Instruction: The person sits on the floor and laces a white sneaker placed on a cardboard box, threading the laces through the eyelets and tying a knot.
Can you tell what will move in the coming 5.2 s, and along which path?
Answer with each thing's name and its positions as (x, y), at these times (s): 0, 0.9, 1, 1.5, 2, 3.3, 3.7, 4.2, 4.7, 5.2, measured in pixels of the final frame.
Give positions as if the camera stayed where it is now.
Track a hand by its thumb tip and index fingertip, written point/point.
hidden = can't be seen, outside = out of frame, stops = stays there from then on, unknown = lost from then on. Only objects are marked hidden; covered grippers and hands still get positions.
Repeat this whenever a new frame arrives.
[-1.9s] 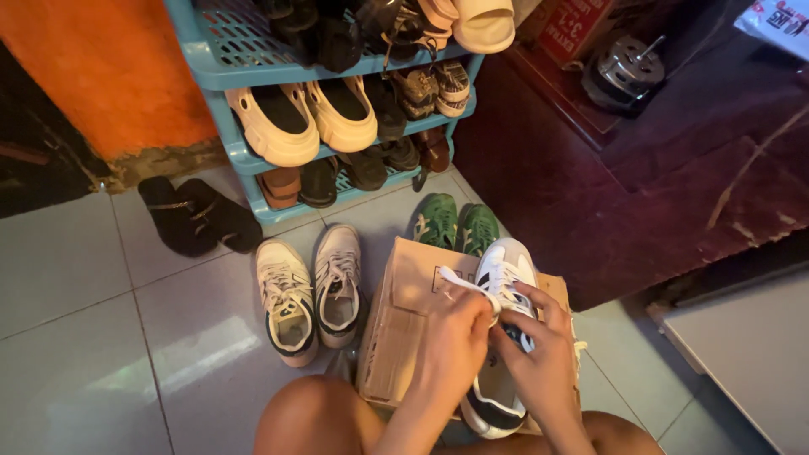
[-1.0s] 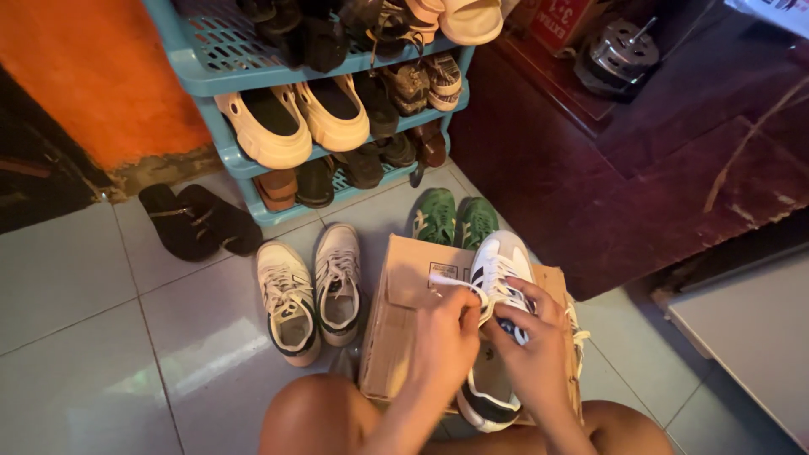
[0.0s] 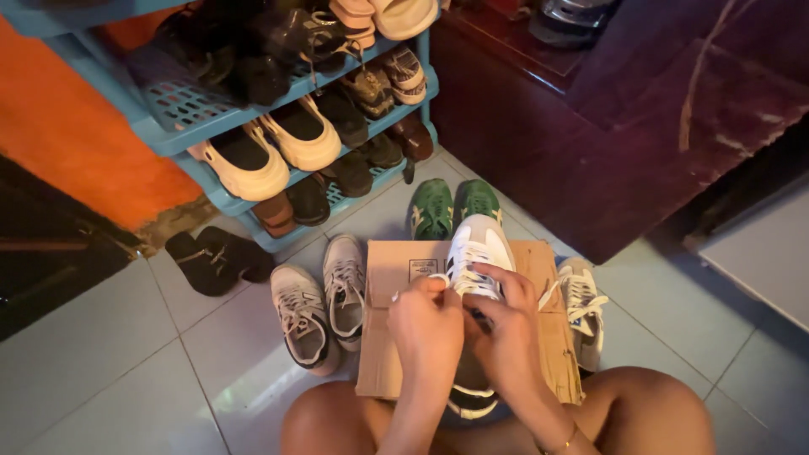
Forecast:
white shoelace: (465, 278) (453, 289) (452, 289) (458, 287) (461, 292) (459, 292) (473, 303) (478, 307) (470, 289) (468, 274)
left hand: (448, 292)/(445, 288) (448, 318)/(421, 300) (449, 318)/(422, 307) (450, 319)/(413, 293) (447, 317)/(418, 303) (452, 327)/(413, 284) (446, 327)/(423, 282) (446, 322)/(435, 287) (443, 299)/(436, 281) (450, 293)/(444, 281)
right hand: (462, 318)/(463, 301) (467, 312)/(466, 303) (469, 319)/(465, 305) (479, 319)/(477, 306) (493, 355)/(494, 347) (475, 324)/(475, 315) (524, 364)/(524, 355) (563, 388)/(563, 382) (491, 335)/(491, 321) (464, 317)/(466, 300)

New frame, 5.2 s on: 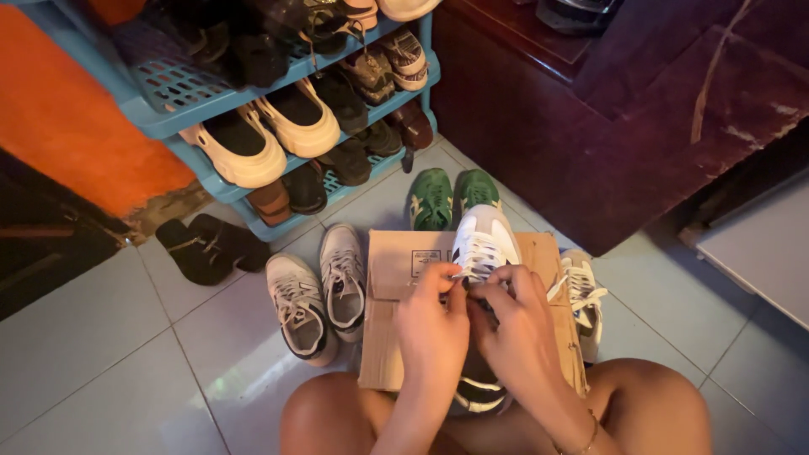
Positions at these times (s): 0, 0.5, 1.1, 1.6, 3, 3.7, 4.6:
white sneaker with black stripes: (482, 307) (478, 305) (476, 302) (474, 304) (490, 306) (485, 307) (503, 331)
white shoelace: (478, 264) (475, 270) (472, 268) (472, 267) (511, 264) (489, 269) (496, 244)
left hand: (458, 284)/(453, 271) (449, 280)/(431, 275) (446, 285)/(424, 277) (442, 285)/(425, 278) (475, 287)/(477, 272) (474, 276)/(469, 261) (506, 285)/(511, 287)
right hand: (473, 308)/(475, 291) (483, 316)/(484, 309) (470, 306)/(468, 295) (466, 305)/(468, 296) (559, 254)/(561, 219) (515, 305)/(522, 307) (524, 234)/(506, 205)

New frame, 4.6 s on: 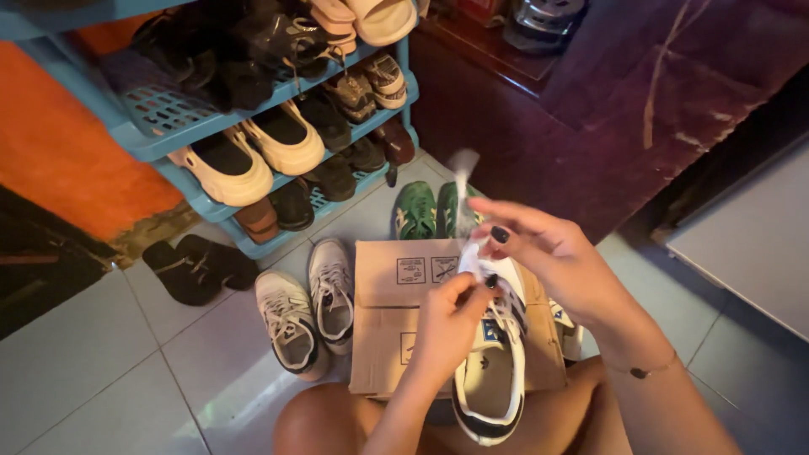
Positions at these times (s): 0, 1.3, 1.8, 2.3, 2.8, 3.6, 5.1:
white shoelace: (478, 253) (488, 297) (501, 303) (492, 320) (497, 301) (499, 294) (496, 300)
left hand: (490, 292)/(495, 294) (467, 306)/(467, 299) (453, 298)/(446, 293) (453, 330)/(449, 315) (472, 311)/(480, 303) (481, 300)/(482, 294) (484, 313)/(483, 306)
right hand: (502, 242)/(484, 215) (495, 319)/(524, 324) (626, 278)/(625, 305) (533, 345)/(531, 334) (526, 330)/(516, 325) (517, 323)/(503, 305) (509, 328)/(508, 316)

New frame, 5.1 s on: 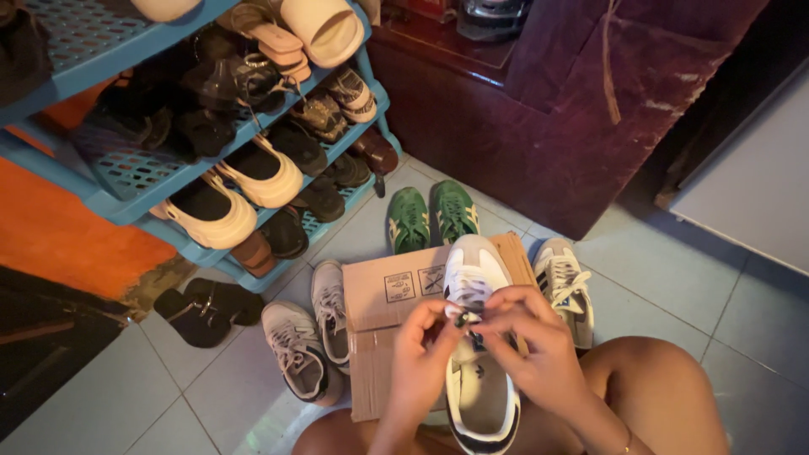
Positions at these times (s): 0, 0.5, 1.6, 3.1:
white sneaker with black stripes: (480, 344) (478, 341) (471, 344) (440, 280)
white shoelace: (469, 308) (470, 310) (476, 329) (454, 295)
left hand: (460, 322)/(459, 315) (465, 340)/(466, 323) (437, 334)/(430, 318) (438, 320)/(403, 279)
right hand: (483, 335)/(479, 324) (479, 331)/(477, 312) (527, 348)/(526, 336) (487, 327)/(492, 298)

